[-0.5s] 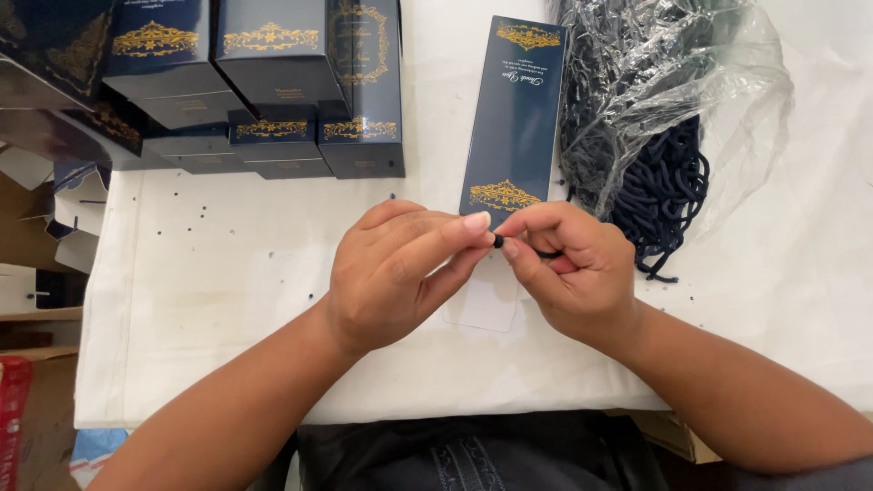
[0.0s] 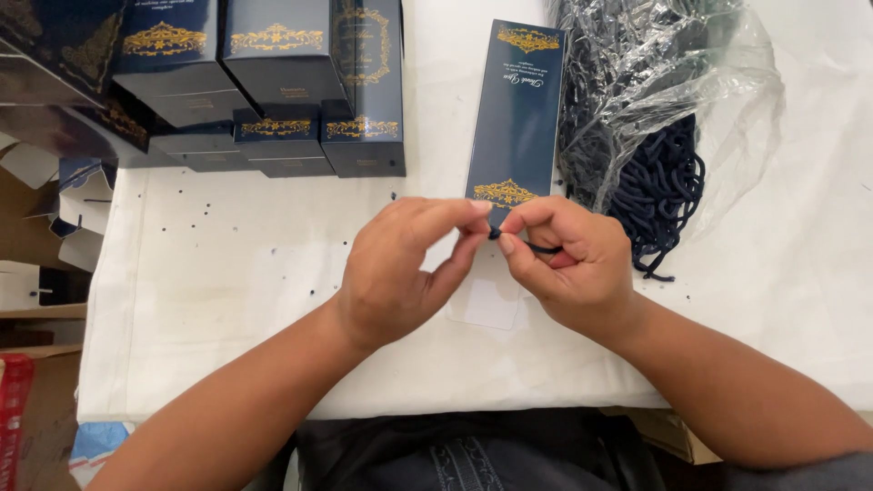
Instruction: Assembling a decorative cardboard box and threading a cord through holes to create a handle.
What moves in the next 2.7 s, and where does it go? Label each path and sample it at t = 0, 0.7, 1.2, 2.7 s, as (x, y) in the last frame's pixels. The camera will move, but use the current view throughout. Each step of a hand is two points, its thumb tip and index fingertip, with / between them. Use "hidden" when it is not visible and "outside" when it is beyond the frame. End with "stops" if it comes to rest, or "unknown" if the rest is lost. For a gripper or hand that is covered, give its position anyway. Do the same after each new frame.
short dark navy cord: (518, 241) (512, 246) (497, 244) (492, 245)
left hand: (475, 231)/(478, 210) (490, 246)/(484, 235) (476, 240)/(467, 238) (473, 260)/(463, 246)
right hand: (506, 235)/(508, 239) (507, 242)/(508, 241) (505, 240)/(505, 241) (503, 262)/(493, 233)

